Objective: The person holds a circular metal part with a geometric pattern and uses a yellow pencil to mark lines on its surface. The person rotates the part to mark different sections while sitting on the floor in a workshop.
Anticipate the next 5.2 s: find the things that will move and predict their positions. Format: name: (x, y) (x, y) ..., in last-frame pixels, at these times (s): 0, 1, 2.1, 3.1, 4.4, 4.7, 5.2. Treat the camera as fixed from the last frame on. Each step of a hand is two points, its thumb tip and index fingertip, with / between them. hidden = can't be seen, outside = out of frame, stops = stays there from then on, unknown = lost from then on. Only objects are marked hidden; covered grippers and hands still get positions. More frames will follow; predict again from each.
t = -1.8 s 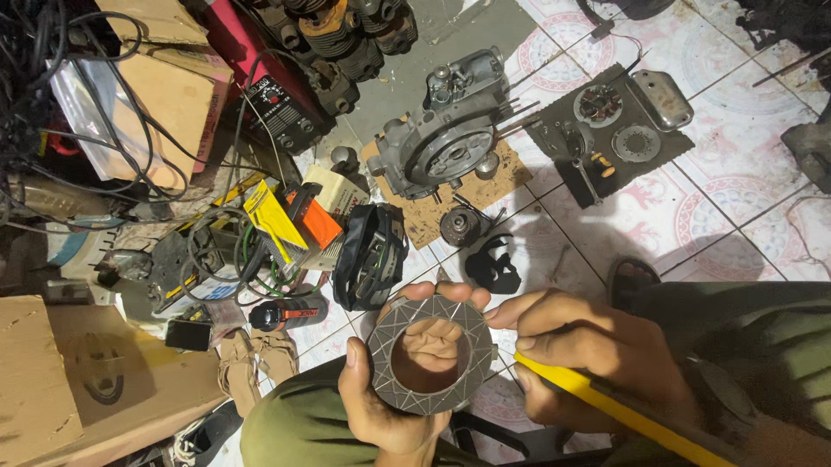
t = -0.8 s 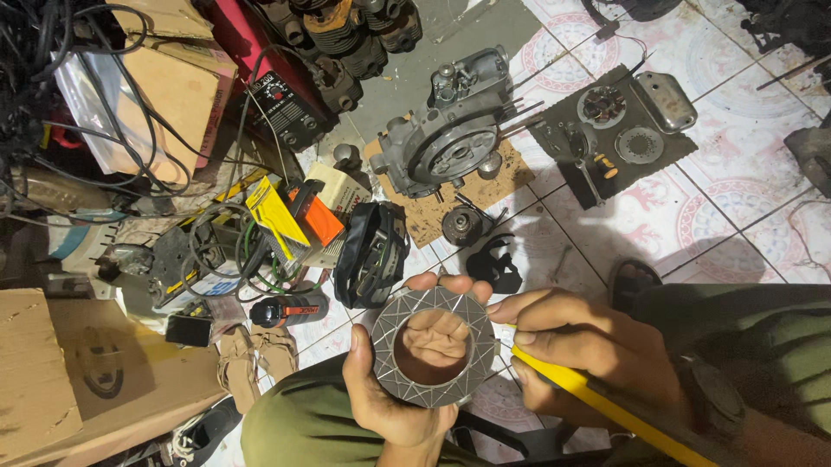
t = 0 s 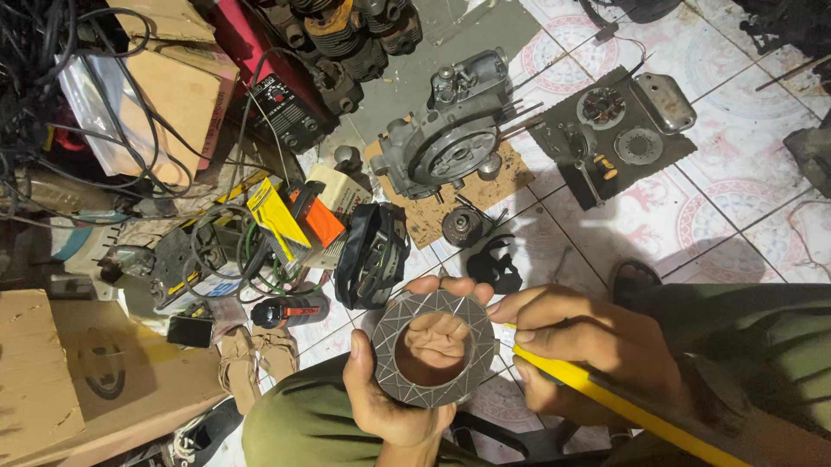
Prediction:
ring-shaped grooved clutch plate: (434, 349) (439, 350) (445, 351) (445, 351) (442, 351) (428, 341) (432, 328)
yellow utility knife: (623, 406) (638, 404) (619, 416) (618, 416) (612, 419) (610, 422) (586, 427)
left hand: (358, 345)/(434, 291) (367, 355)/(445, 297) (375, 359)/(443, 293) (374, 360)/(442, 294) (374, 362)/(442, 294) (361, 352)/(430, 284) (362, 330)/(428, 273)
right hand: (518, 377)/(534, 357) (520, 381)/(524, 347) (522, 386)/(528, 351) (514, 372)/(525, 353) (519, 384)/(518, 344) (527, 350)/(493, 324) (522, 351)/(537, 347)

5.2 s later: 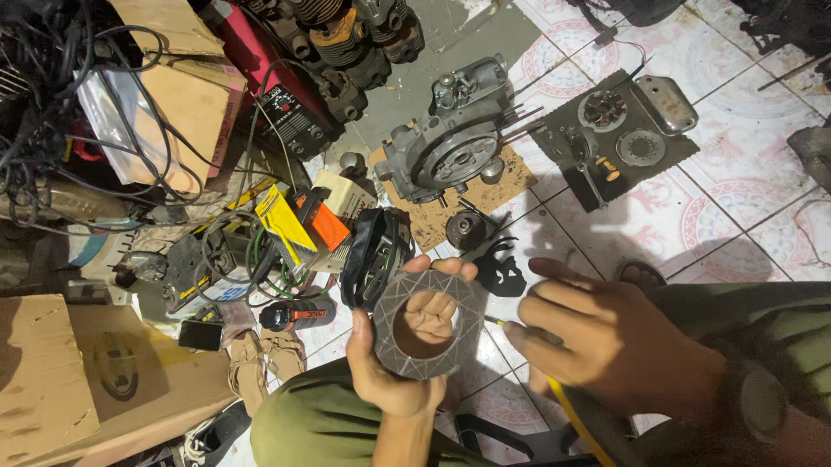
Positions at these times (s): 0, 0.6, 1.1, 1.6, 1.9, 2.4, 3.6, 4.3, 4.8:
ring-shaped grooved clutch plate: (427, 324) (415, 326) (420, 324) (424, 327) (422, 327) (421, 328) (471, 321) (493, 334) (498, 343)
yellow utility knife: (575, 418) (630, 364) (669, 329) (650, 347) (644, 357) (638, 361) (677, 341) (671, 370) (651, 384)
left hand: (361, 326)/(424, 271) (343, 323)/(412, 271) (341, 326)/(418, 263) (351, 327)/(423, 271) (347, 327)/(421, 271) (348, 330)/(412, 272) (427, 371)/(414, 292) (422, 332)/(484, 280) (418, 338)/(492, 283)
right hand: (514, 345)/(528, 342) (527, 325)/(530, 299) (553, 312)/(571, 276) (537, 329)/(552, 305) (538, 325)/(545, 310) (518, 351)/(530, 329) (550, 308)/(567, 289) (559, 323)/(578, 305) (562, 333)/(566, 316)

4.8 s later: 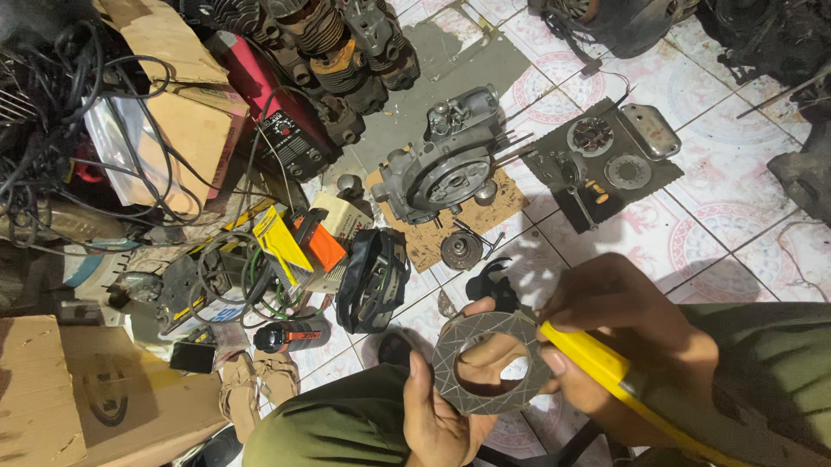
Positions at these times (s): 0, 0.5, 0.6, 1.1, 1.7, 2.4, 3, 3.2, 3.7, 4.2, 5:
yellow utility knife: (636, 402) (617, 403) (614, 402) (611, 403) (609, 397) (600, 400) (599, 410) (598, 407) (597, 410) (599, 415) (606, 415)
left hand: (416, 359)/(487, 304) (423, 364)/(506, 317) (426, 365)/(501, 317) (438, 368)/(510, 330) (435, 370)/(513, 336) (438, 376)/(467, 332) (439, 370)/(477, 356) (439, 370)/(481, 354) (441, 366)/(486, 355) (441, 369)/(478, 361) (441, 369)/(478, 378)
right hand: (552, 353)/(556, 337) (531, 362)/(542, 337) (537, 352)/(543, 339) (535, 359)/(550, 342) (529, 367)/(543, 333) (523, 353)/(538, 335) (527, 363)/(537, 350) (518, 361)/(540, 344) (522, 360)/(538, 344) (533, 371)/(546, 355) (531, 364)/(549, 351)

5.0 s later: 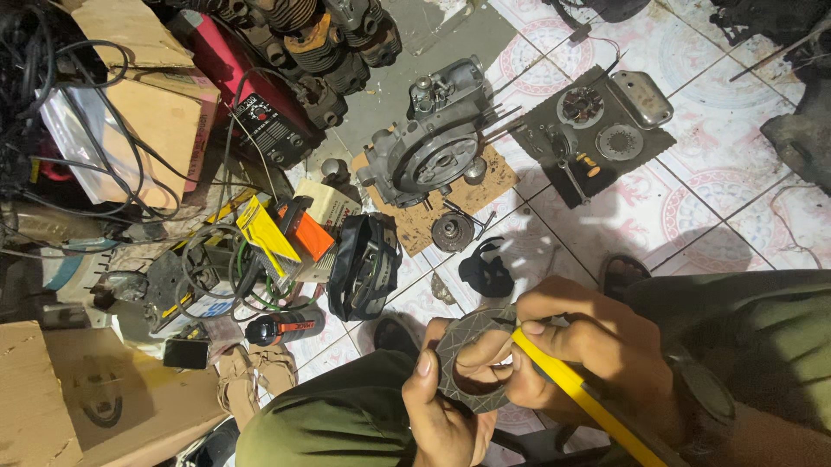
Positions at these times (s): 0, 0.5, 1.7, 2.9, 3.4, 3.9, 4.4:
yellow utility knife: (597, 407) (597, 407) (596, 402) (603, 405) (610, 404) (620, 403) (636, 388)
left hand: (426, 362)/(465, 369) (425, 363)/(464, 368) (426, 365)/(499, 341) (423, 366)/(460, 368) (423, 366)/(470, 358) (422, 362)/(473, 360) (421, 364)/(470, 365)

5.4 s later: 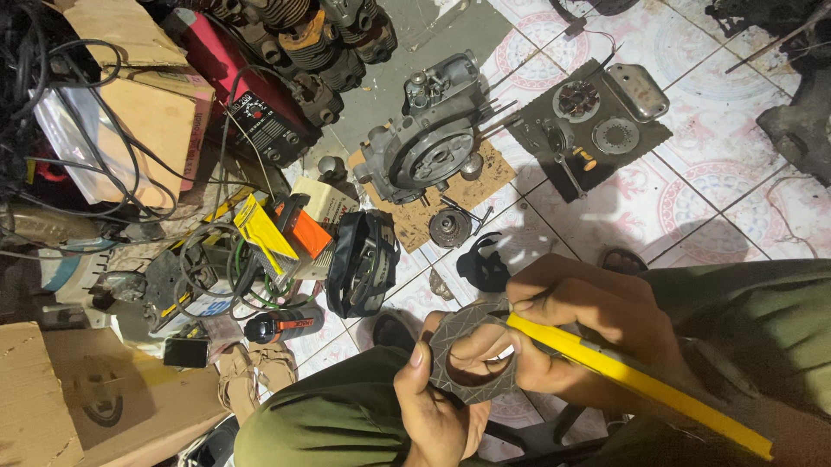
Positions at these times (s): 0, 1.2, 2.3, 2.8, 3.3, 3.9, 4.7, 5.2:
yellow utility knife: (636, 380) (627, 383) (604, 394) (609, 392) (605, 392) stops
left hand: (420, 355)/(453, 363) (414, 354)/(454, 340) (417, 358)/(472, 331) (416, 356)/(479, 320) (418, 357)/(484, 319) (421, 361)/(480, 327) (420, 361)/(470, 340) (418, 360)/(471, 345)

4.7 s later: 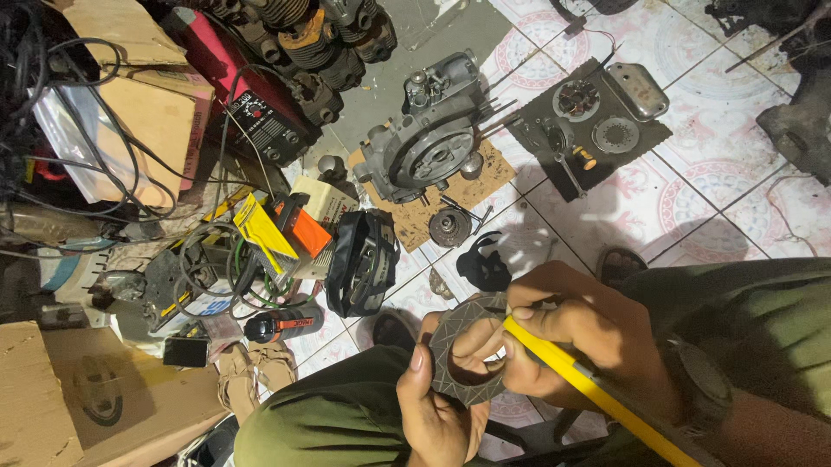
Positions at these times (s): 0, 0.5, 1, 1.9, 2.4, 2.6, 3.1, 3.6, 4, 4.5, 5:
yellow utility knife: (602, 396) (603, 395) (606, 395) (607, 395) (610, 390) (656, 376) (617, 397) (601, 395) stops
left hand: (421, 359)/(470, 338) (419, 358)/(471, 343) (421, 358)/(475, 332) (419, 359)/(478, 338) (423, 358)/(480, 337) (409, 360)/(439, 322) (397, 348)/(480, 291) (403, 358)/(479, 302) (404, 361)/(478, 305) (407, 358)/(459, 314) (405, 359)/(459, 328)
right hand: (507, 336)/(526, 329) (503, 330)/(526, 332) (502, 337)/(524, 329) (506, 340)/(520, 325) (502, 338)/(523, 317) (531, 325)/(535, 308) (503, 339)/(524, 330) (498, 344)/(515, 324) (500, 336)/(515, 323) (498, 341)/(514, 320) (496, 342)/(509, 322)

